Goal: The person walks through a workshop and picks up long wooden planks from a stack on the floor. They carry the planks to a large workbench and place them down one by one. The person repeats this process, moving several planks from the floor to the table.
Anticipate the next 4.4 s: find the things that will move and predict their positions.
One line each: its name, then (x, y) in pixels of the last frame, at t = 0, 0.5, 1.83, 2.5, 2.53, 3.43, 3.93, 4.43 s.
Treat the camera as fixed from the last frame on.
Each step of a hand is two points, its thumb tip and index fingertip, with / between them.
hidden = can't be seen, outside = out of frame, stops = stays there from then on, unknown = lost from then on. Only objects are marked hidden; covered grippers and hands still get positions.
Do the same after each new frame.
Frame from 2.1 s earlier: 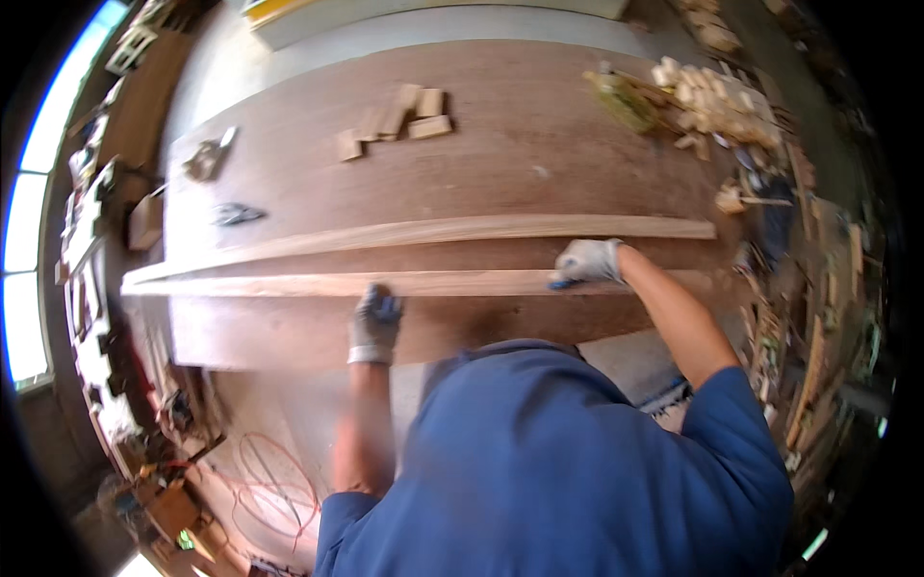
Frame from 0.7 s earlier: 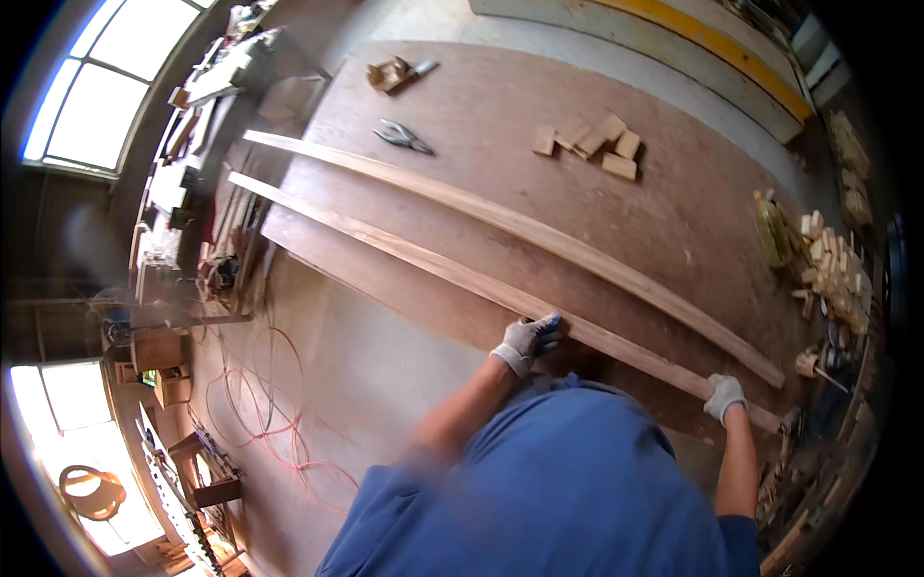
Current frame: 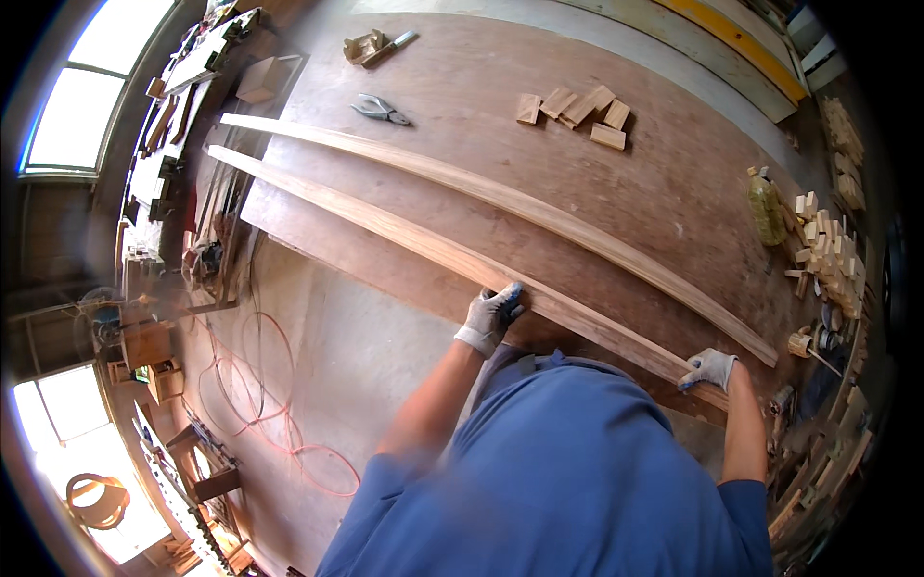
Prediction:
long light wooden plank: (484, 271) (465, 256) (534, 289) (533, 282) (529, 281) (501, 271) (509, 278) (499, 283)
left hand: (513, 285)/(513, 285) (516, 280)/(513, 281) (482, 278)/(483, 272) (484, 291)/(495, 281) (485, 292)/(496, 282) (499, 285)/(498, 276) (501, 268)/(508, 269) (506, 295)/(513, 274)
right hand: (685, 391)/(693, 381) (678, 382)/(684, 376) (646, 324)/(646, 337) (620, 332)/(635, 335) (622, 333)/(638, 337) (635, 361)/(648, 341) (639, 361)/(660, 337) (650, 369)/(663, 346)

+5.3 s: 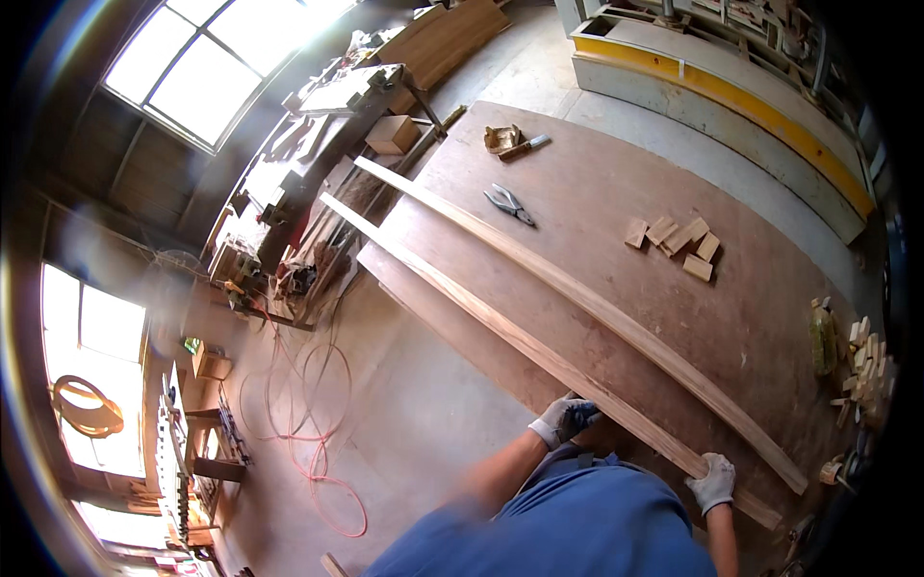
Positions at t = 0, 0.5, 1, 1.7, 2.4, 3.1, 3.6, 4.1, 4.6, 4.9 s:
long light wooden plank: (566, 374) (566, 378) (569, 380) (575, 385) (596, 401) (621, 412) (616, 408) (580, 378) (538, 339) (539, 342)
left hand: (584, 402)/(591, 389) (576, 391)/(580, 389) (560, 365)/(562, 362) (585, 394)/(576, 398) (575, 408)/(575, 405) (575, 404)/(578, 403) (573, 405)/(575, 404) (527, 413)/(528, 413) (462, 366)/(466, 368) (450, 357)/(454, 361)
right hand: (687, 483)/(704, 460) (684, 489)/(698, 478) (676, 496)/(696, 479) (702, 480)/(719, 467) (640, 490)/(677, 467) (616, 460)/(659, 438) (697, 504)/(742, 503) (633, 467)/(691, 451) (548, 401)/(597, 372) (514, 376)/(549, 338)

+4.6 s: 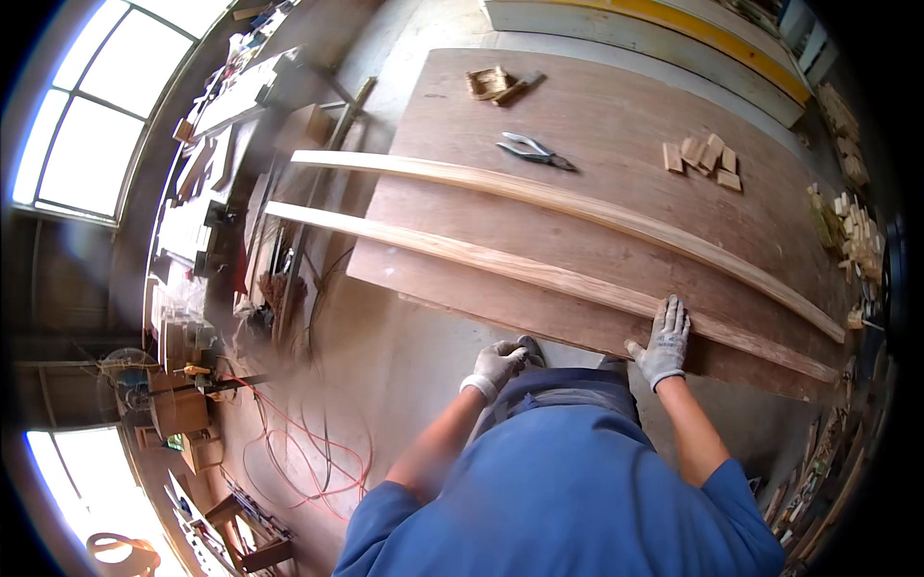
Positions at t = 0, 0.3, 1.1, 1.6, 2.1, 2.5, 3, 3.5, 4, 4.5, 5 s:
long light wooden plank: (595, 290) (603, 292) (575, 284) (567, 280) (574, 277) (591, 281) (628, 288) (645, 294) (640, 311) (646, 296) (627, 289)
left hand: (527, 350)/(527, 350) (504, 346)/(505, 348) (478, 283)/(467, 254) (489, 273)/(484, 240) (485, 275)/(479, 235) (478, 263)/(479, 236) (468, 262)/(473, 238) (465, 264)/(469, 231) (455, 262)/(461, 239) (463, 249)/(463, 224) (480, 278)/(473, 234)
right hand: (631, 348)/(669, 301) (588, 337)/(613, 285) (582, 306)/(590, 276) (591, 305)/(600, 282) (584, 301)/(593, 276) (592, 302)/(602, 271) (574, 309)/(596, 281) (593, 291)/(610, 273) (579, 302)/(592, 285) (553, 303)/(573, 281) (549, 315)/(573, 284)

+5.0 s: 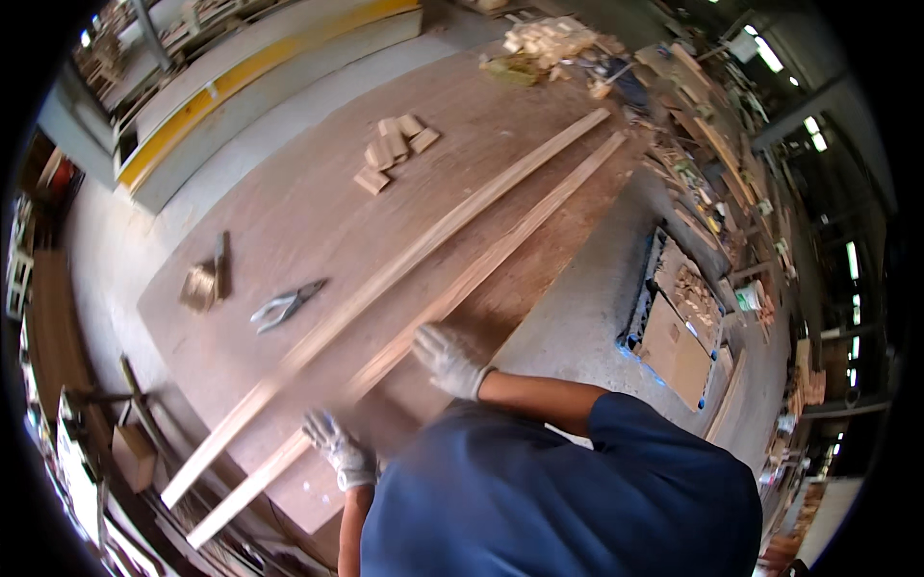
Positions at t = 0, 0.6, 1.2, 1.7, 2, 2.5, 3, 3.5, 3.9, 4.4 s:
long light wooden plank: (450, 300) (428, 326) (426, 329) (462, 293) (474, 281) (471, 281) (467, 272) (454, 273) (435, 294) (427, 301)
left hand: (367, 422)/(324, 404) (387, 418)/(353, 394) (399, 396)/(375, 372) (380, 395)/(369, 381) (370, 396)/(353, 376) (368, 395)/(349, 374) (355, 382)/(340, 368) (347, 387)/(331, 360) (371, 402)/(335, 376) (391, 397)/(371, 361)
right hand: (431, 379)/(417, 344) (455, 366)/(432, 330) (460, 362)/(435, 327) (440, 382)/(424, 348) unknown

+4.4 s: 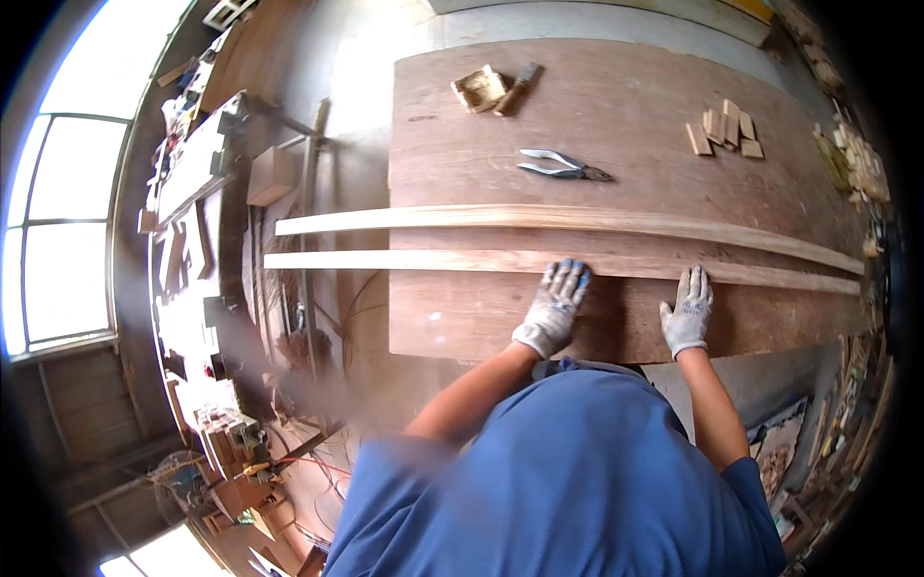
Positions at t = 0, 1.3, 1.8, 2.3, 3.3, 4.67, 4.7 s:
long light wooden plank: (664, 270) (696, 308) (683, 307) (686, 303) (723, 308) (732, 302) (731, 302)
left hand: (570, 313)/(584, 272) (436, 300)/(438, 300) (437, 306)/(442, 287) (497, 315)/(480, 278) (612, 339)/(610, 291) (670, 313)/(676, 286) (669, 313)/(674, 285)
right hand: (664, 307)/(688, 269) (604, 322)/(634, 287) (687, 325)/(731, 304) (741, 332)/(775, 305) (784, 328)/(811, 307) (745, 313)/(753, 299) (746, 312)/(753, 299)

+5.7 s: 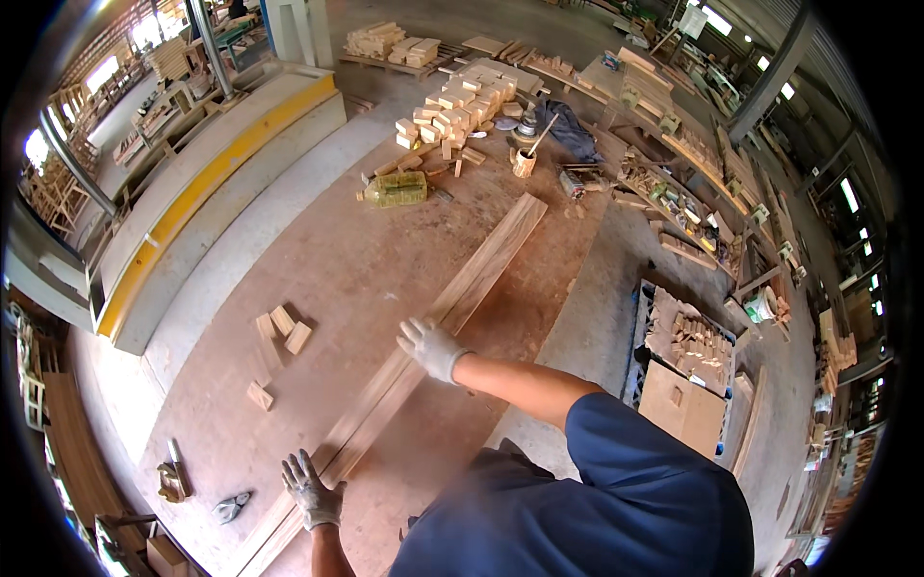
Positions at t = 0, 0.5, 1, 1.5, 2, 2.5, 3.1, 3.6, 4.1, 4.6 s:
long light wooden plank: (393, 402) (391, 394) (378, 392) (380, 402) (433, 361) (468, 349) stops
long light wooden plank: (378, 389) (376, 386) (364, 379) (363, 387) (455, 347) stops
left hand: (341, 486)/(299, 454) (339, 487)/(303, 454) (339, 480)/(303, 448) (340, 480)/(300, 459) (363, 465)/(322, 438) (363, 421)/(329, 392) (371, 415)/(345, 396) (466, 497)/(458, 485) (504, 507)/(504, 504) (553, 498)/(557, 495)
right hand: (419, 355)/(400, 336) (418, 358)/(400, 343) (402, 344)/(390, 334) (405, 374)/(391, 348) (469, 439)/(467, 408) (526, 522)/(533, 528) (521, 549)/(518, 548) outside outside outside

